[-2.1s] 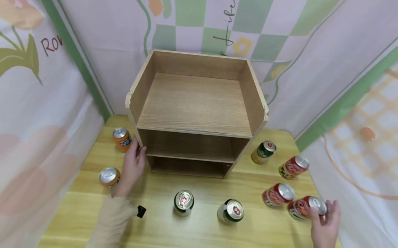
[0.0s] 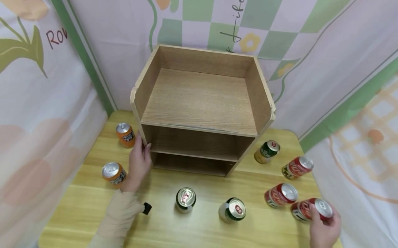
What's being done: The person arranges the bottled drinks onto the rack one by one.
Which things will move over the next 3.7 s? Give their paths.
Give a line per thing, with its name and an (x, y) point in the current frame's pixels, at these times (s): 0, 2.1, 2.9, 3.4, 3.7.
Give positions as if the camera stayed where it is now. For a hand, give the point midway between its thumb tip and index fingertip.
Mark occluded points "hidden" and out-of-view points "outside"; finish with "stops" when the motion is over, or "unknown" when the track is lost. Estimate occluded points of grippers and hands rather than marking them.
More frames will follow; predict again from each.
red Coca-Cola can: (310, 210) (345, 144) (344, 101) (298, 88) hidden
right hand: (326, 203) (366, 129) (364, 81) (316, 64) unknown

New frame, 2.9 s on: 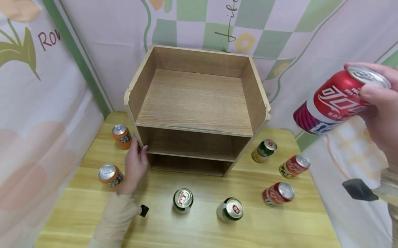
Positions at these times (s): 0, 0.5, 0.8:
red Coca-Cola can: (337, 101) (291, 88) hidden
right hand: (357, 79) (309, 63) unknown

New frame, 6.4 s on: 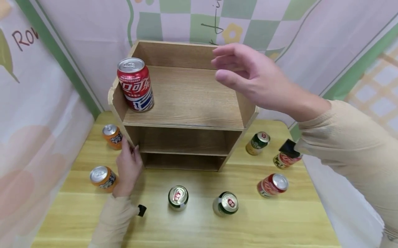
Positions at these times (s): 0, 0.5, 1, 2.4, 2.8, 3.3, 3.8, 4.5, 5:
right hand: (221, 67) (282, 75) (307, 113) (290, 171) (285, 177) stops

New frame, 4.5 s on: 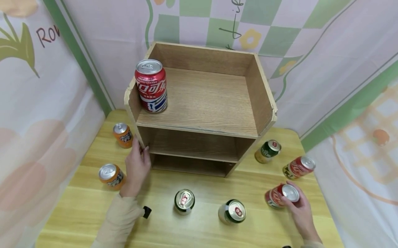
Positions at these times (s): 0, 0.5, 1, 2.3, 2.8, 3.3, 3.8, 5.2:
red Coca-Cola can: (282, 196) (282, 195) (288, 190) (316, 155) (325, 134) (326, 112) (293, 88) (209, 85)
right hand: (293, 189) (294, 188) (300, 180) (332, 138) (343, 116) (341, 91) (307, 62) (211, 68)

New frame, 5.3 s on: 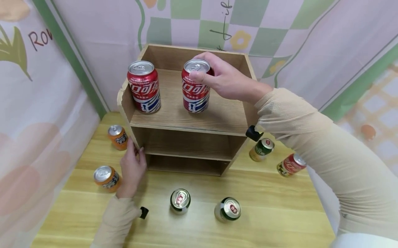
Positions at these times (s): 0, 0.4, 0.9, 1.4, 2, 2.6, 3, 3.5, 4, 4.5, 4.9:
right hand: (199, 69) (195, 70) (194, 71) (195, 71) (196, 72) (194, 72) (195, 72) (195, 73) (195, 74) (195, 68) (201, 60)

